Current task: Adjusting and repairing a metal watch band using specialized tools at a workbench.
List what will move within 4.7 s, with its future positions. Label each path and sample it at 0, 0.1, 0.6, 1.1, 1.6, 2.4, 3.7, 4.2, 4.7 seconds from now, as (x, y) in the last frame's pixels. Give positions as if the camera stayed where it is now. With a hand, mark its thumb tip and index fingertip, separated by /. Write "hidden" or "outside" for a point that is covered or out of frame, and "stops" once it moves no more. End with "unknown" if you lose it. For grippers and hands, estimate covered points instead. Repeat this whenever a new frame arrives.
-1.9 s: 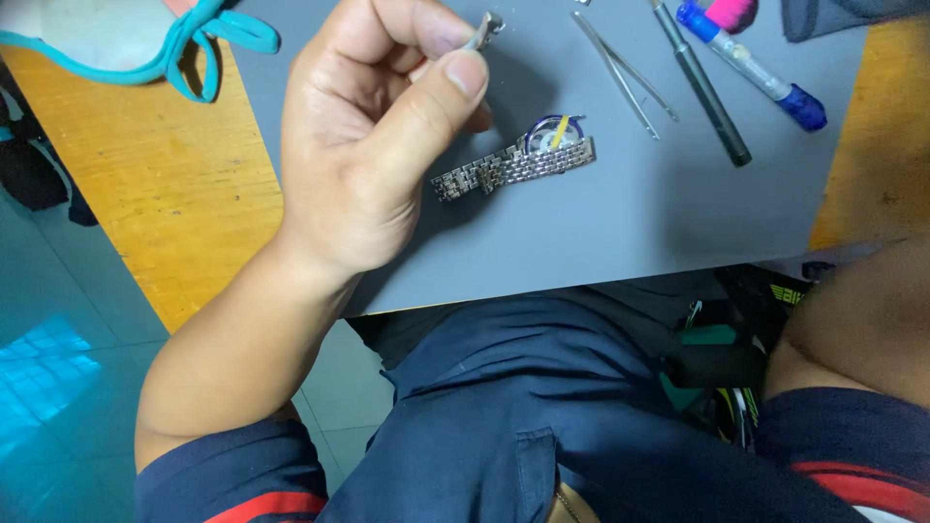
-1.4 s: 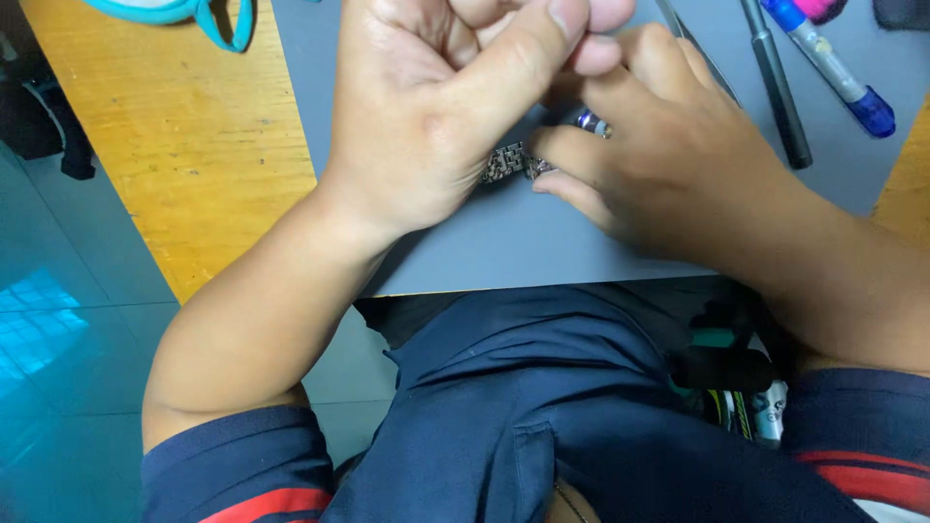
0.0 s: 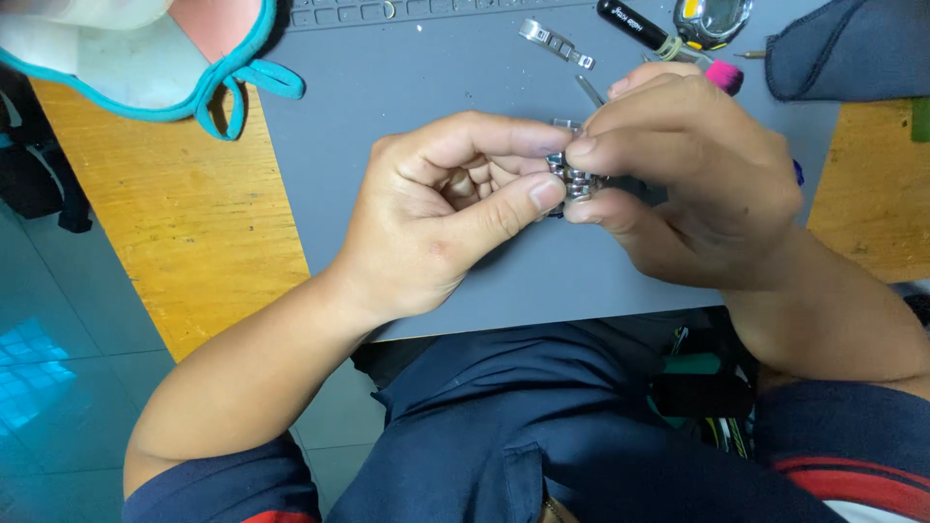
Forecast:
metal watch band half: (578, 177) (577, 181) (571, 185) (570, 197) (574, 202) (573, 205) (650, 160) (651, 162) (641, 157)
small metal end link: (557, 163) (555, 162) (554, 165) (545, 178) (549, 182) (553, 195) (556, 207) stops
left hand: (547, 201)/(556, 146) (545, 199)/(557, 131) (541, 200)/(557, 168) (547, 208)/(556, 209) (548, 209)/(558, 215) (554, 224)/(554, 224) (554, 200)/(553, 198) (560, 210)/(557, 203) (561, 200)/(553, 195)
right hand: (564, 211)/(581, 161) (564, 208)/(577, 165) (557, 200)/(561, 167) (546, 206)/(550, 184) (547, 205)/(559, 188) (551, 214)/(559, 190) unknown

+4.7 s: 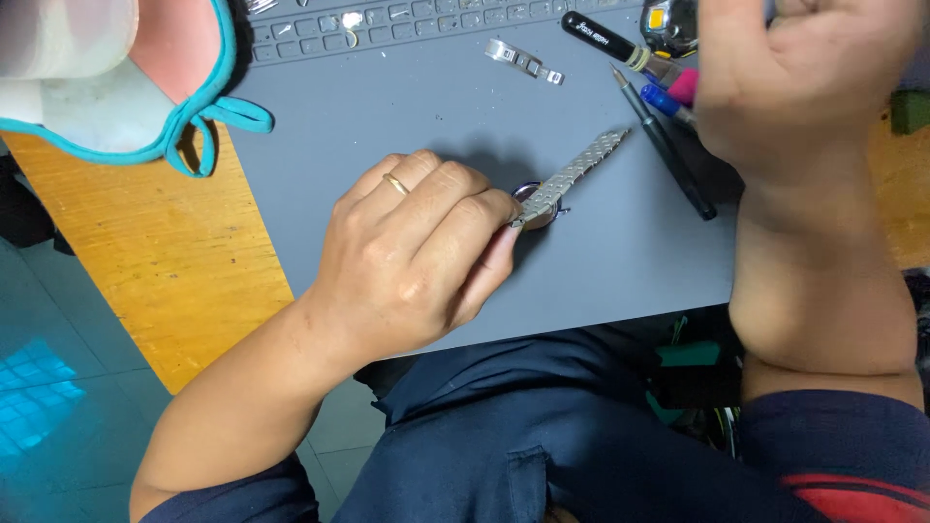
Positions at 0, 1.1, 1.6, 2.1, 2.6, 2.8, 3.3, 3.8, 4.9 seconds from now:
metal watch band half: (573, 173) (556, 200) (548, 209) (547, 208) (549, 209) (545, 203) (523, 131) (498, 116) (525, 170)
small metal end link: (517, 221) hidden hidden hidden hidden hidden (476, 158) (454, 137) hidden
steel tweezers: hidden (653, 137) (629, 141) (625, 140) (620, 139) (633, 132) (588, 224) (563, 195) (673, 142)
left hand: (516, 210)/(506, 206) (516, 203)/(519, 199) (514, 205)/(518, 206) (518, 205)/(515, 214) (522, 209)/(523, 214) (518, 201)/(512, 206) (474, 146)/(462, 148) (449, 132)/(438, 138) (490, 175)/(488, 172)

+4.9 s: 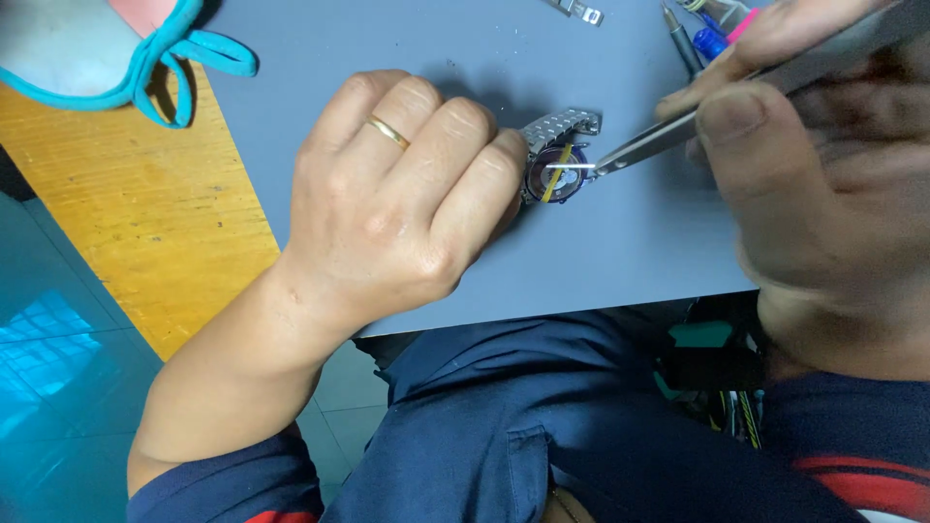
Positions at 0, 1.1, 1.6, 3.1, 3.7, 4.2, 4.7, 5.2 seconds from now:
watch case with half band and yellow rubber band: (558, 173) (558, 173) (558, 173) (558, 173) (558, 173) (558, 173) (555, 185) (552, 196)
metal watch band half: (559, 125) (559, 121) (562, 122) (539, 152) (544, 172) (551, 179) (572, 166) (666, 55)
small metal end link: hidden hidden hidden (517, 156) (519, 167) (520, 164) (538, 146) (648, 19)
steel tweezers: (756, 90) (746, 119) (745, 138) (609, 207) (592, 213) (593, 209) (602, 195) (750, 36)
left hand: (516, 130)/(514, 126) (520, 133)/(516, 137) (525, 137)/(515, 140) (514, 164)/(490, 173) (515, 195)/(494, 196) (519, 201)/(508, 203) (524, 178)/(527, 191) (539, 205)/(541, 175)
right hand: (714, 86)/(746, 36) (666, 127)/(724, 71) (646, 143)/(721, 88) (545, 153)/(552, 129) (525, 179)/(529, 132) (528, 185)/(533, 145) (546, 166)/(547, 113) (648, 77)/outside

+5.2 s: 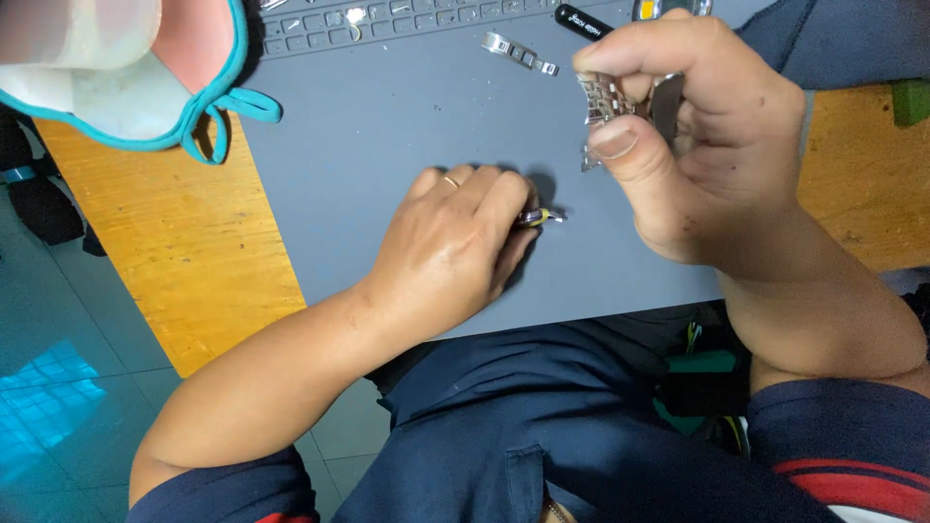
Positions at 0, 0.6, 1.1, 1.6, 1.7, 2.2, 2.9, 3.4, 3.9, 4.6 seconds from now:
watch case with half band and yellow rubber band: (535, 216) (482, 176) (465, 189) (483, 170) (489, 163) (531, 146) (481, 178) (498, 202) (497, 195) (498, 194)
metal watch band half: (603, 105) (586, 177) (569, 188) (552, 202) (556, 196) (593, 193) (571, 193) (567, 190) (556, 182) (554, 181)
small metal end link: (587, 80) (549, 152) (546, 151) (522, 175) (527, 166) (574, 154) (560, 167) hidden hidden hidden
steel tweezers: (661, 90) (629, 120) (613, 121) (584, 143) (592, 136) (666, 126) (667, 174) (693, 222) (676, 213) (663, 224)
left hand: (524, 225)/(523, 199) (504, 188)/(511, 147) (485, 199)/(486, 136) (498, 205)/(476, 76) (500, 201)/(474, 75) (530, 262)/(527, 142) (473, 207)/(481, 124) (506, 229)/(499, 148) (507, 223)/(500, 144) (507, 220)/(497, 144)
right hand: (591, 121)/(593, 66) (592, 148)/(548, 142) (562, 150)/(542, 145) (537, 173)/(523, 170) (546, 161)/(528, 156) (592, 148)/(575, 143) (580, 175)/(603, 130) (578, 185)/(603, 170) (570, 183)/(592, 161) (566, 185)/(587, 166)

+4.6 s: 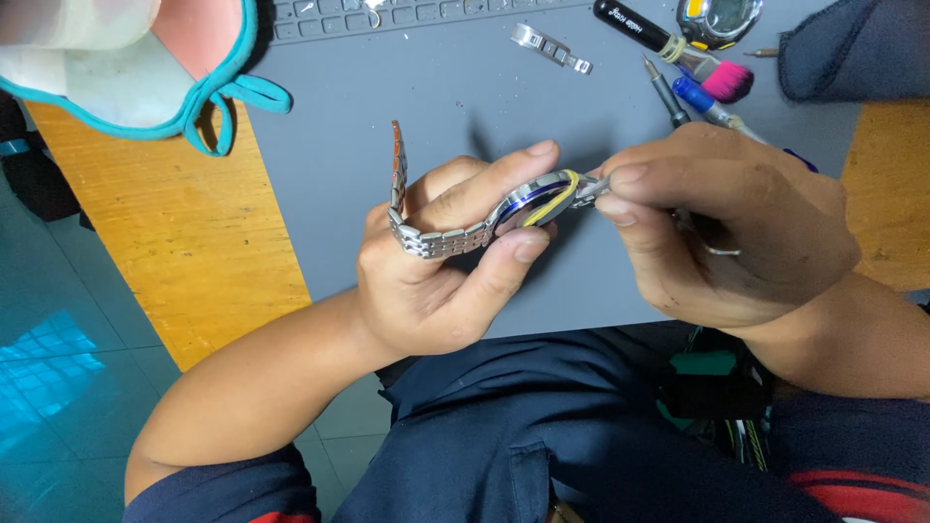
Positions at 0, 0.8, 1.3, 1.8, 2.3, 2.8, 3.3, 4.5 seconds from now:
watch case with half band and yellow rubber band: (533, 203) (527, 186) (527, 191) (524, 198) (509, 180) (494, 170) (469, 176) (450, 178)
metal watch band half: (591, 190) (576, 177) (577, 176) (590, 189) (561, 182) (549, 177) (542, 129) (571, 149)
steel tweezers: (709, 243) (684, 226) (680, 187) (658, 213) (654, 197) (640, 208) (650, 94) (626, 220)
dark precision screwdriver: (667, 96) (667, 96) (667, 96) (667, 96) (667, 96) (667, 96) hidden (701, 151)
left hand: (539, 230)/(537, 151) (536, 219)/(540, 143) (538, 220)/(545, 148) (545, 218)/(555, 162) (542, 204)/(554, 185) (533, 197)/(539, 191) (524, 198)/(529, 187) (509, 200)/(517, 189)
right hand: (602, 195)/(630, 177) (582, 191)/(612, 169) (578, 192)/(609, 171) (566, 185)/(615, 125) (552, 186)/(582, 179) (553, 188)/(560, 179) (678, 113)/(654, 86) (703, 98)/(734, 46)

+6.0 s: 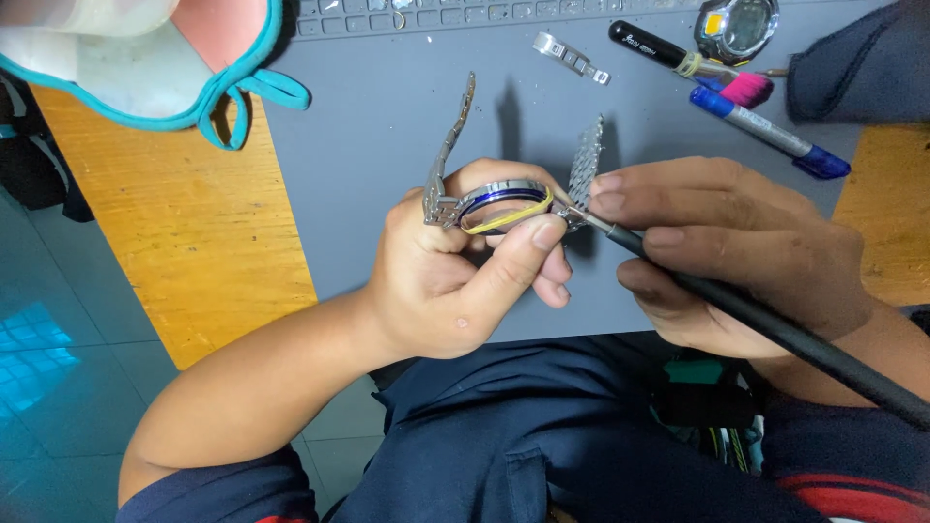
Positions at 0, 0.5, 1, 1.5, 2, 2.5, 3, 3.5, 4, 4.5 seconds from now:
watch case with half band and yellow rubber band: (504, 205) (499, 194) (502, 202) (500, 199) (504, 195) (507, 205) (509, 212) (507, 205) (513, 221) (517, 229)
metal watch band half: (586, 164) (573, 154) (573, 155) (571, 153) (571, 163) (569, 168) (576, 168) (574, 167) (586, 177) (593, 245)
dark precision screwdriver: (748, 309) (687, 332) (697, 337) (693, 332) (693, 326) (704, 330) (709, 342) (664, 348) (716, 350) (667, 278)
left hand: (550, 231)/(561, 201) (544, 222)/(556, 186) (548, 227)/(558, 192) (542, 225)/(558, 191) (546, 221)/(561, 194) (545, 215)/(554, 203) (551, 227)/(560, 210) (549, 221)/(558, 209) (556, 238)/(567, 217) (560, 249)/(574, 232)
right hand: (614, 270)/(643, 238) (594, 268)/(596, 244) (608, 280)/(610, 260) (598, 272)/(617, 255) (589, 261)/(621, 250) (589, 256)/(610, 245) (604, 278)/(614, 255) (587, 274)/(592, 263) (614, 294)/(638, 273) (561, 258)/(599, 238)

